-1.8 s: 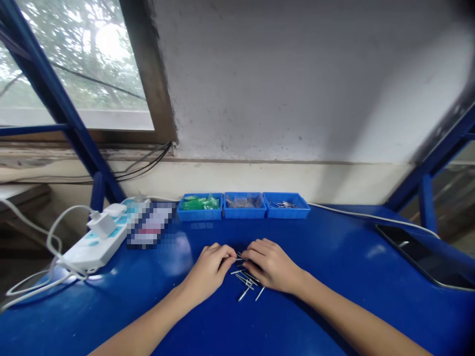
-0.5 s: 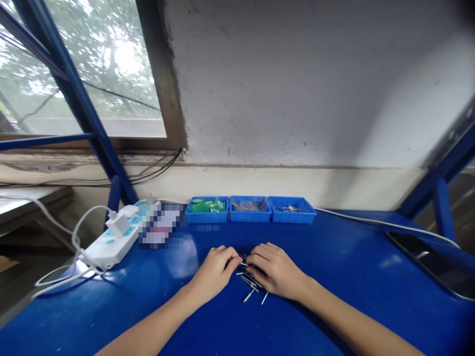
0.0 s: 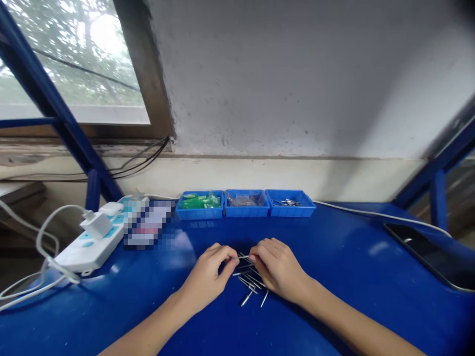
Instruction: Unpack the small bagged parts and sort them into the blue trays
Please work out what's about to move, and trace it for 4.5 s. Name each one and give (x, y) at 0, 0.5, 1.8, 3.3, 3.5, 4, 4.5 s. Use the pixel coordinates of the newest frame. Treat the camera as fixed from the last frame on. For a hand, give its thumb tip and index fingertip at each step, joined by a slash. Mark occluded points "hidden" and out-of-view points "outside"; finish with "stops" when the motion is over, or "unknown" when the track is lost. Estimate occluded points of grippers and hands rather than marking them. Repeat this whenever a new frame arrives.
silver blind rivet: hidden hidden hidden (242, 265) (243, 264) (249, 252) hidden
left hand: (236, 259)/(238, 265) (238, 262)/(238, 269) (251, 293)/(261, 266) (232, 263)/(232, 269) (232, 262)/(232, 267) (233, 264)/(234, 265) (229, 265)/(230, 273)
right hand: (253, 258)/(253, 261) (253, 262)/(252, 265) (258, 255)/(253, 240) (253, 263)/(252, 266) (253, 264)/(252, 266) (267, 254)/(262, 253) (262, 255)/(258, 242)

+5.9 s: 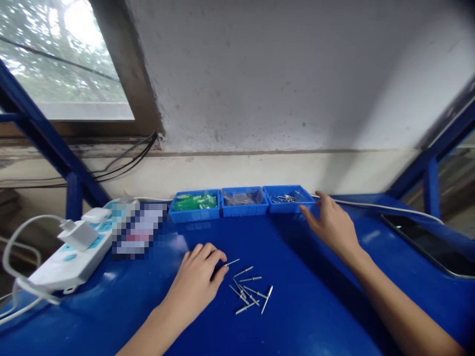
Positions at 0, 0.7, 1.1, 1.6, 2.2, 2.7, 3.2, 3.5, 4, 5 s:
silver blind rivet: (232, 262) (245, 261) (247, 262) hidden hidden hidden hidden hidden hidden hidden
silver blind rivet: hidden hidden hidden (241, 292) (244, 268) (246, 271) (244, 267) (295, 186) hidden hidden
silver blind rivet: hidden hidden hidden hidden hidden (237, 300) (237, 300) (237, 300) (242, 268) (249, 259)
left hand: (225, 264)/(226, 263) (234, 265)/(235, 268) (235, 265)/(238, 271) (234, 288)/(234, 298) (236, 270)/(241, 268) (236, 269)/(238, 272) (234, 266)/(237, 273) (232, 293)/(238, 293) (232, 265)/(236, 274) (245, 289)/(237, 290)
right hand: (305, 207)/(313, 196) (260, 260)/(257, 265) (262, 260)/(260, 264) (285, 226)/(284, 221) (256, 272)/(253, 272) (255, 272)/(253, 271) (255, 274)/(253, 271) (302, 203)/(306, 201) (252, 274)/(246, 265) (267, 260)/(262, 258)

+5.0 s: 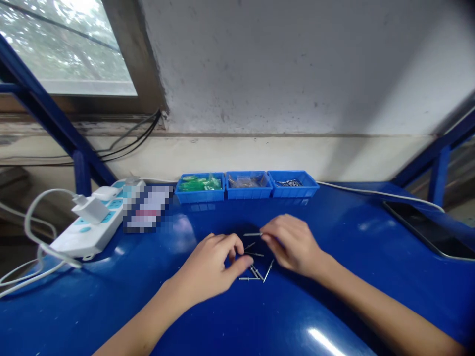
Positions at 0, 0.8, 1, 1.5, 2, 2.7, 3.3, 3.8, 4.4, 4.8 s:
silver blind rivet: (249, 279) (243, 246) (246, 249) (248, 242) (315, 192) hidden hidden hidden hidden hidden
silver blind rivet: (249, 246) hidden hidden hidden (250, 247) (246, 242) (247, 240) (262, 225) hidden hidden
silver blind rivet: hidden (252, 269) (252, 269) (252, 269) (252, 269) (252, 269) (252, 269) (252, 269) (248, 268) (247, 250)
left hand: (248, 260)/(240, 261) (234, 245)/(235, 256) (236, 248)/(237, 260) (238, 243)/(239, 252) (241, 251)/(249, 249) (233, 241)/(236, 248) (242, 242)/(243, 243) (247, 255)/(252, 255) (244, 264)/(244, 262) (234, 248)/(236, 256)
right hand: (270, 235)/(266, 234) (254, 254)/(249, 250) (257, 250)/(251, 246) (253, 249)/(254, 245) (320, 196)/(312, 196) (251, 248)/(247, 241) (256, 240)/(254, 242) (276, 231)/(274, 231) (265, 228)/(260, 215) (257, 244)/(252, 234)

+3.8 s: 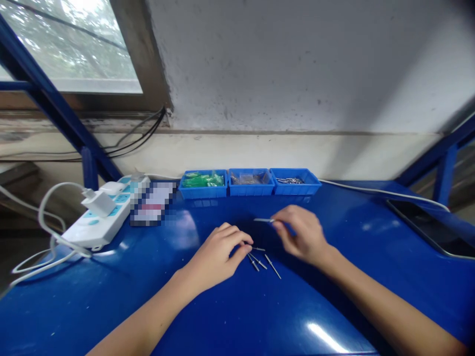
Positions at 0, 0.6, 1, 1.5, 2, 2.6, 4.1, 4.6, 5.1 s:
silver blind rivet: (254, 263) (249, 261) (248, 244) (250, 229) (281, 149) (249, 136) (261, 141) (258, 143) (259, 154)
left hand: (249, 248)/(253, 248) (246, 257)/(245, 255) (236, 242)/(238, 250) (240, 227)/(242, 230) (270, 142)/(267, 158) (237, 133)/(236, 148) (253, 134)/(249, 152) (252, 130)/(248, 160) (253, 137)/(247, 163)
right hand: (278, 225)/(275, 225) (266, 223)/(262, 210) (259, 238)/(254, 229) (261, 229)/(259, 232) (299, 159)/(290, 147) (273, 142)/(263, 139) (263, 147)/(255, 140) (267, 151)/(258, 144) (269, 159)/(265, 159)

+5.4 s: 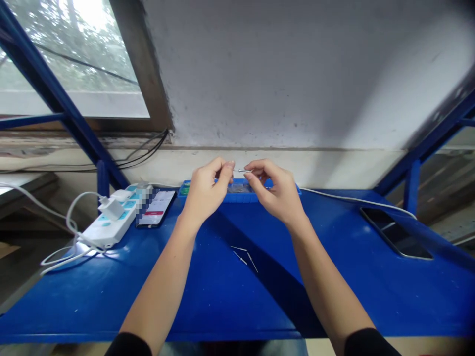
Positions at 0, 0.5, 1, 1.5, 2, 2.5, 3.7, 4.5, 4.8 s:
silver blind rivet: (241, 171) (254, 162) hidden hidden hidden hidden hidden hidden hidden
silver blind rivet: (239, 248) (239, 248) (239, 248) (235, 235) (236, 228) (247, 208) hidden hidden hidden
silver blind rivet: (240, 258) (240, 258) (240, 258) (240, 258) (240, 258) (226, 239) (231, 233) (244, 212) hidden
left hand: (233, 164)/(231, 181) (237, 177)/(239, 187) (235, 248)/(236, 248) (227, 231)/(232, 236) (231, 229)/(233, 230) (230, 232)/(234, 229) (227, 232)/(233, 228) (243, 250)/(248, 244) (243, 249)/(244, 254)
right hand: (248, 175)/(245, 173) (269, 162)/(266, 167) (264, 207)/(262, 204) (238, 234)/(236, 228) (240, 227)/(238, 231) (256, 208)/(256, 208) (238, 233)/(238, 235) (257, 211)/(254, 210) (268, 204)/(270, 200)

